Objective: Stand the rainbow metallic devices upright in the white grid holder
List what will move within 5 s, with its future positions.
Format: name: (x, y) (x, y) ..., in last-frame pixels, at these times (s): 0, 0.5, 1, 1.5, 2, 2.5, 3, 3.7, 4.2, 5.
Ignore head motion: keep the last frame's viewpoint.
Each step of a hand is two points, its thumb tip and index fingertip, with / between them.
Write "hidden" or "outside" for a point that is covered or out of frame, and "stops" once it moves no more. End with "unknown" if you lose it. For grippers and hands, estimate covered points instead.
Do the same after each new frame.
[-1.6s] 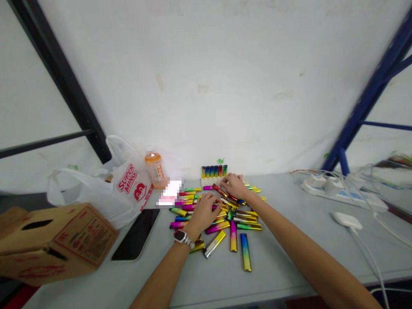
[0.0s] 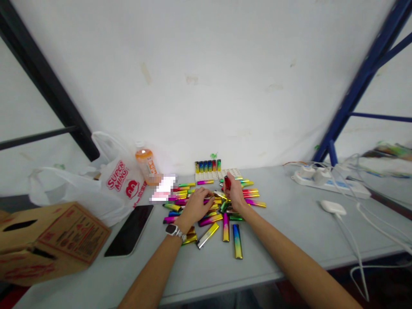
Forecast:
red-gold metallic lighter: hidden (226, 173) (225, 165) stops
silver-gold metallic lighter: hidden hidden (213, 195) (209, 182) (204, 181) (201, 187) (215, 186) (225, 187) (231, 172) (228, 163)
left hand: (213, 198)/(213, 198) (210, 198)/(211, 198) (213, 198)/(211, 197) (213, 186)/(211, 186) (208, 183)/(208, 179) (211, 186)/(208, 180) (215, 190)/(206, 176) (214, 194)/(215, 191) (211, 194)/(216, 190) (216, 186)/(217, 184)

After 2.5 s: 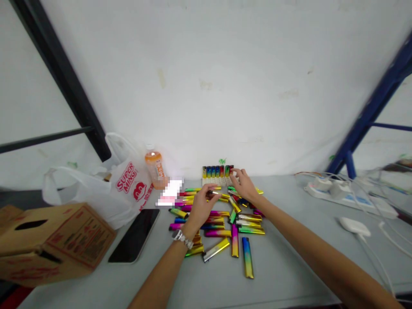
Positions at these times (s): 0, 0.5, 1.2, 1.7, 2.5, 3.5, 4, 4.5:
silver-gold metallic lighter: (211, 194) (226, 194) (236, 195) (242, 180) (238, 169) stops
green-gold metallic lighter: hidden hidden hidden (226, 195) (226, 190) (224, 191) (235, 197) (235, 196)
left hand: (221, 193)/(217, 187) (226, 198)/(216, 183) (224, 202)/(225, 199) (220, 201)/(225, 197) (226, 193)/(227, 190) (228, 193)/(221, 198) (223, 198)/(220, 200) (227, 201)/(224, 205)
right hand: (231, 175)/(230, 172) (226, 184)/(226, 203) (240, 183)/(232, 196) (240, 179)/(238, 177) (237, 168)/(236, 167) (224, 184)/(219, 196) (231, 188)/(234, 200) (230, 189)/(235, 200)

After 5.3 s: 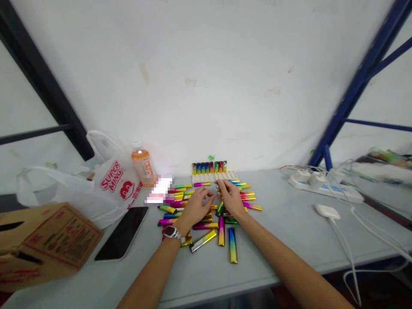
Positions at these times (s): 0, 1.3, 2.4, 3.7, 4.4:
green-gold metallic lighter: (219, 189) (229, 165) stops
silver-gold metallic lighter: hidden (218, 188) (214, 188) (232, 181) (236, 165)
left hand: (214, 197)/(214, 200) (213, 191)/(220, 190) (219, 194)/(213, 197) (221, 197)/(220, 201) (222, 186)/(225, 186)
right hand: (219, 182)/(215, 186) (230, 163)/(226, 161) (214, 184)/(220, 190) (233, 174)/(225, 179) (236, 165)/(234, 160)

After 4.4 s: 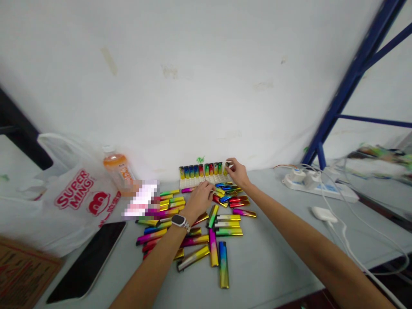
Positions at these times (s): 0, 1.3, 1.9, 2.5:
silver-gold metallic lighter: (218, 191) (209, 192) (205, 196) (200, 195)
left hand: (211, 193)/(216, 192) (207, 196)/(207, 197) stops
right hand: (227, 168)/(225, 162) (225, 175)/(225, 161) (225, 172)/(224, 163) (205, 187)/(205, 197)

